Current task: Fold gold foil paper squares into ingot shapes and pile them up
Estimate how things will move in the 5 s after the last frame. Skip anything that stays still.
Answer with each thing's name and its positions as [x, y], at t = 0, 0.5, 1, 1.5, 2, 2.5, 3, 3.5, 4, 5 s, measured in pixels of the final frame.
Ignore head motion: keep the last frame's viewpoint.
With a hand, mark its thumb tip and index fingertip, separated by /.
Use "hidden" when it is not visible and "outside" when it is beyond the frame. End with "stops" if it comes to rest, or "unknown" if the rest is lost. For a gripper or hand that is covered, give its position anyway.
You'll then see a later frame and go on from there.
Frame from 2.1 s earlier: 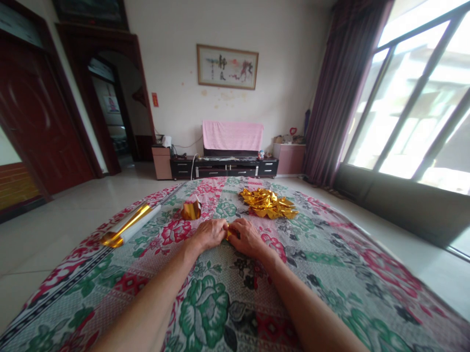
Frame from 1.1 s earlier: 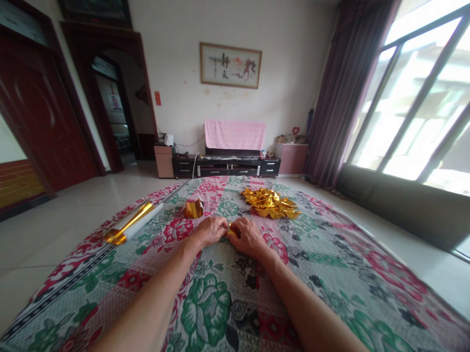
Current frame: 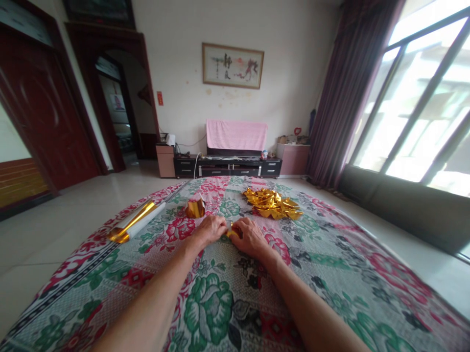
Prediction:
small folded gold foil piece: [229, 233] [229, 232] [231, 228] [232, 230] [235, 232] [235, 231] [235, 234] [237, 233] [240, 229] [238, 233]
left hand: [226, 227]/[226, 230] [223, 228]/[225, 225] [226, 230]/[229, 229] [228, 231]/[233, 234] [228, 232]/[233, 237] [228, 231]/[233, 235] [228, 229]/[232, 233] [226, 226]/[231, 228] [234, 232]/[236, 233] [233, 233]/[237, 236]
right hand: [232, 235]/[233, 229] [233, 235]/[234, 230] [232, 234]/[233, 230] [232, 234]/[233, 231] [242, 227]/[241, 227] [239, 228]/[235, 223] [244, 226]/[240, 216] [246, 223]/[242, 215] [251, 225]/[247, 216] [244, 228]/[239, 228]

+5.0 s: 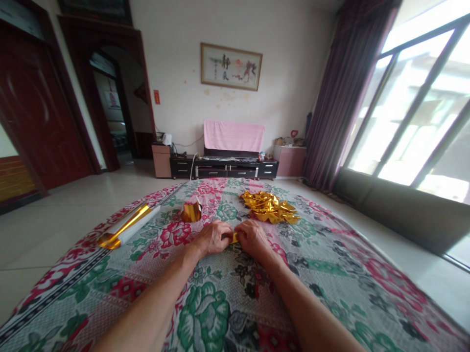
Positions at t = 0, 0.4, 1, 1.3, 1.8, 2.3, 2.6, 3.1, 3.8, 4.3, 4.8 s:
left hand: [230, 238]/[233, 241] [230, 238]/[233, 241] [219, 235]/[232, 239] [219, 234]/[229, 239] [217, 235]/[230, 239] [219, 234]/[230, 237] [218, 233]/[230, 238] [226, 235]/[230, 237] [229, 236]/[230, 238] [229, 234]/[230, 238] [225, 230]/[230, 232]
right hand: [241, 233]/[236, 233] [239, 234]/[236, 235] [238, 243]/[231, 242] [234, 241]/[230, 244] [230, 243]/[227, 248] [230, 239]/[229, 242] [234, 237]/[232, 241] [235, 234]/[234, 240] [239, 239]/[236, 246] [236, 236]/[236, 244] [236, 234]/[238, 244]

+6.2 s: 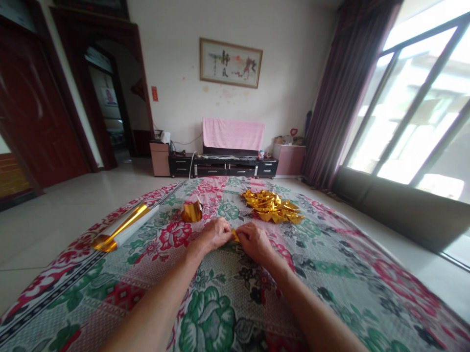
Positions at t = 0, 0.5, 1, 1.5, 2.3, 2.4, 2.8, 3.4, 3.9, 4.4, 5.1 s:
right hand: [242, 234]/[237, 240] [241, 235]/[238, 239] [241, 235]/[238, 240] [241, 235]/[237, 235] [240, 236]/[236, 238] [241, 237]/[237, 239] [240, 236]/[236, 237] [240, 237]/[235, 240] [238, 238]/[236, 240] [241, 240]/[236, 239] [253, 234]/[244, 230]

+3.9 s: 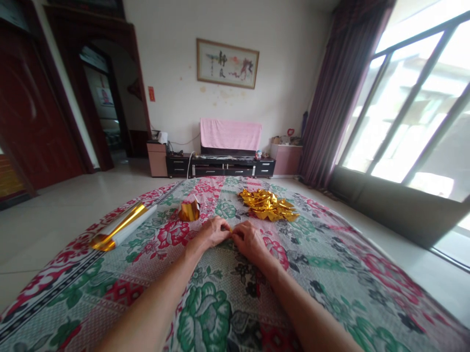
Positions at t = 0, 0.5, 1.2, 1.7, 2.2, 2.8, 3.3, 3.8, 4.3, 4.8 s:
small folded gold foil piece: [231, 233] [232, 235] [237, 235] [237, 235] [240, 234] [240, 233] [238, 233] [237, 230] [237, 233] [241, 234]
left hand: [230, 233]/[229, 231] [227, 234]/[229, 231] [227, 234]/[231, 233] [229, 232]/[231, 233] [234, 235]/[231, 237] [235, 234]/[234, 237] [232, 231]/[233, 235] [231, 231]/[233, 234] [233, 234]/[236, 237] [235, 235]/[237, 237]
right hand: [235, 236]/[233, 238] [238, 237]/[233, 236] [249, 231]/[240, 228] [246, 235]/[240, 230] [246, 236]/[241, 223] [245, 234]/[240, 224] [249, 237]/[238, 229] [244, 236]/[237, 234] [243, 237]/[239, 238] [251, 236]/[242, 234]

